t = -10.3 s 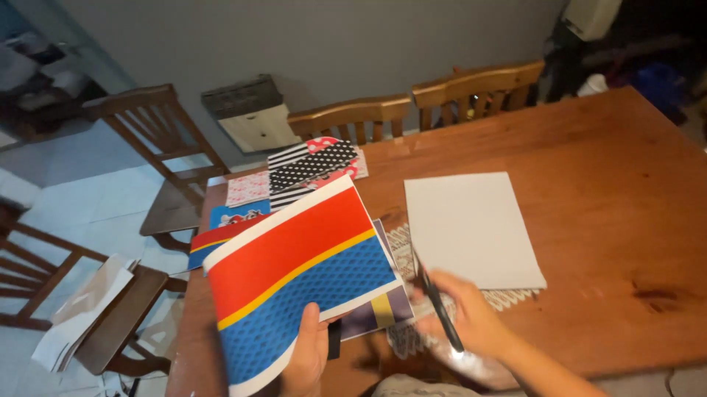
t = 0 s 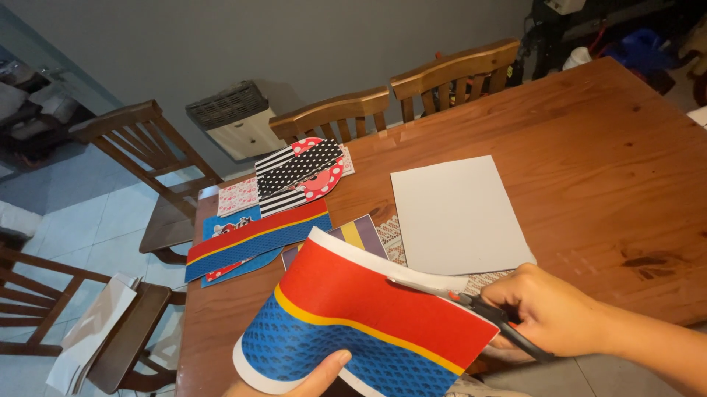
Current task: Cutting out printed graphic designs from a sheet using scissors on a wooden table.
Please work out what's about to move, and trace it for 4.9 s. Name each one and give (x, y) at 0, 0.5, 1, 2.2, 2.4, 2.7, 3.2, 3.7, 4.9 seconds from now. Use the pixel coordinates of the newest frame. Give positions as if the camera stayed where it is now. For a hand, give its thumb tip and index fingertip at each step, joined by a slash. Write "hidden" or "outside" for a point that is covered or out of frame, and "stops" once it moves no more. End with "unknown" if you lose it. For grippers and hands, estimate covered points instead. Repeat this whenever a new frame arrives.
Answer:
red, yellow and blue printed sheet: (359, 325) (368, 329) (376, 333) (322, 269) (323, 270) (333, 276) (339, 285) (342, 284) (360, 287)
black-handled scissors: (470, 302) (461, 300) (457, 302) (461, 291) (459, 289) (457, 292) (454, 292) stops
right hand: (476, 334)/(522, 321) (473, 330)/(513, 320) (478, 327)/(509, 324) (458, 312)/(491, 312) (461, 314)/(484, 318) (446, 319)/(469, 319) (452, 313)/(458, 320) (450, 314)/(461, 322) (445, 309)/(463, 316)

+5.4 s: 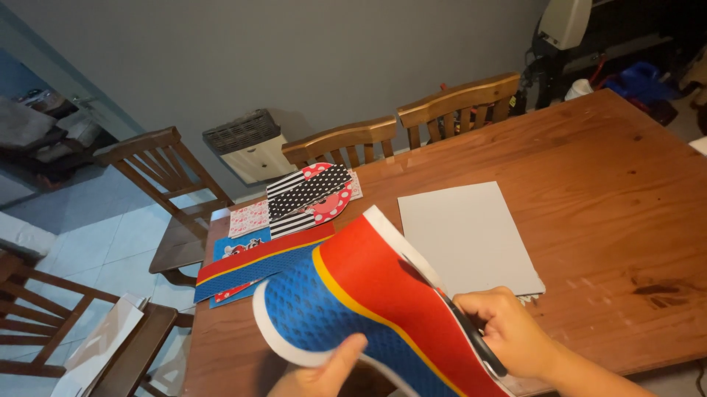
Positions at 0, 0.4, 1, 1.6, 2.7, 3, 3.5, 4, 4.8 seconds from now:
red, yellow and blue printed sheet: (376, 318) (346, 293) (303, 266) (311, 280) (327, 283) (329, 286) (338, 289) (318, 283) (320, 291)
black-handled scissors: (455, 311) (450, 309) (456, 316) (453, 320) (454, 321) (454, 320) (452, 320) (442, 316) (446, 321)
left hand: (343, 327)/(347, 295) (312, 305)/(295, 258) (308, 307)/(292, 277) (312, 318)/(300, 284) (331, 331)/(324, 299) (337, 334)/(329, 300) (344, 337)/(335, 302) (289, 309)/(271, 278) (313, 313)/(293, 294)
right hand: (455, 326)/(481, 334) (467, 328)/(484, 330) (440, 334)/(448, 337) (457, 335)/(466, 344) (448, 346)/(462, 351) (450, 341)/(465, 351) (447, 341)/(459, 350) (452, 331)/(467, 337) (441, 342)/(458, 350)

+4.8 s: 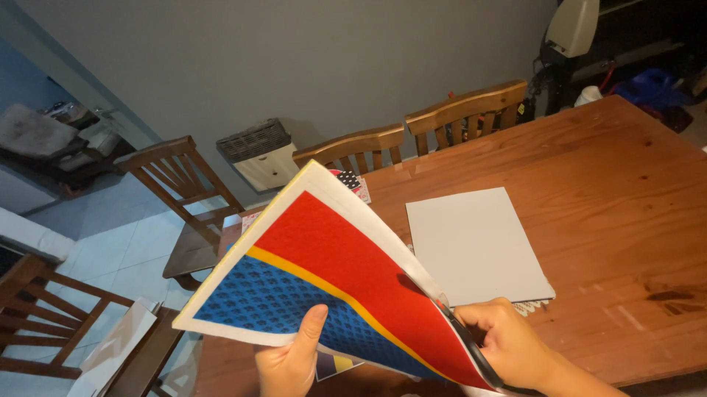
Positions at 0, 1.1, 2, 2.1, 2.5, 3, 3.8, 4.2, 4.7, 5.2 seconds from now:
red, yellow and blue printed sheet: (329, 289) (355, 297) (375, 306) (375, 305) (387, 313) (394, 320) (402, 326) (409, 331) (403, 317) (384, 230)
black-handled scissors: (453, 320) (454, 316) (456, 312) (457, 312) (460, 313) (461, 312) (462, 302) (464, 296) (449, 289) (415, 291)
left hand: (322, 310)/(303, 292) (347, 320)/(333, 300) (363, 328)/(349, 310) (364, 328)/(351, 312) (375, 335)/(368, 322) (382, 343)/(365, 312) (390, 348)/(384, 322) (395, 352)/(387, 314) (360, 322)/(329, 290) (433, 352)/(444, 331)
right hand: (448, 341)/(465, 349) (443, 343)/(461, 350) (444, 333)/(444, 338) (445, 334)/(450, 341) (442, 332)/(437, 334) (444, 332)/(439, 329) (446, 319)/(447, 327) (441, 323)/(439, 318) (442, 309)/(441, 317) (403, 318)/(410, 325)

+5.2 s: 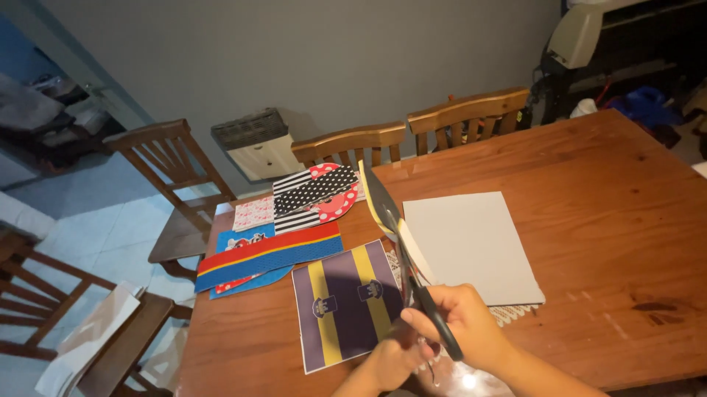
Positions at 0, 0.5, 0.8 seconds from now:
red, yellow and blue printed sheet: (389, 226) (381, 251) (343, 277)
black-handled scissors: (418, 289) (448, 310) (449, 303)
left hand: (434, 350)/(443, 330) (363, 282)/(395, 277) (357, 308)/(355, 283)
right hand: (404, 315)/(411, 322) (428, 331)/(447, 346) (424, 331)/(438, 339)

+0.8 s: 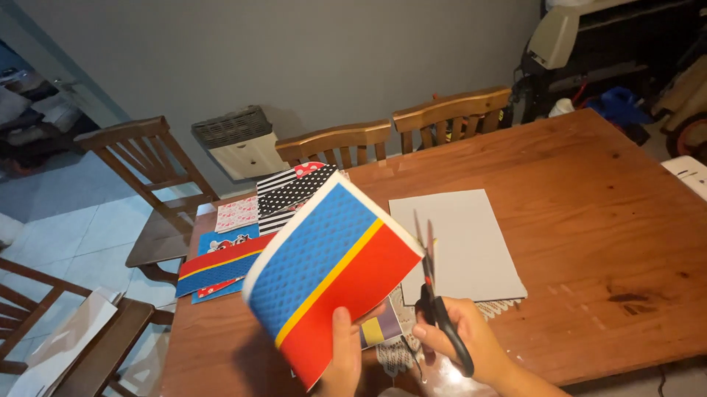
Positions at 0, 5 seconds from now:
black-handled scissors: (435, 300) (422, 312)
right hand: (411, 328)/(425, 336) (406, 342)/(437, 351)

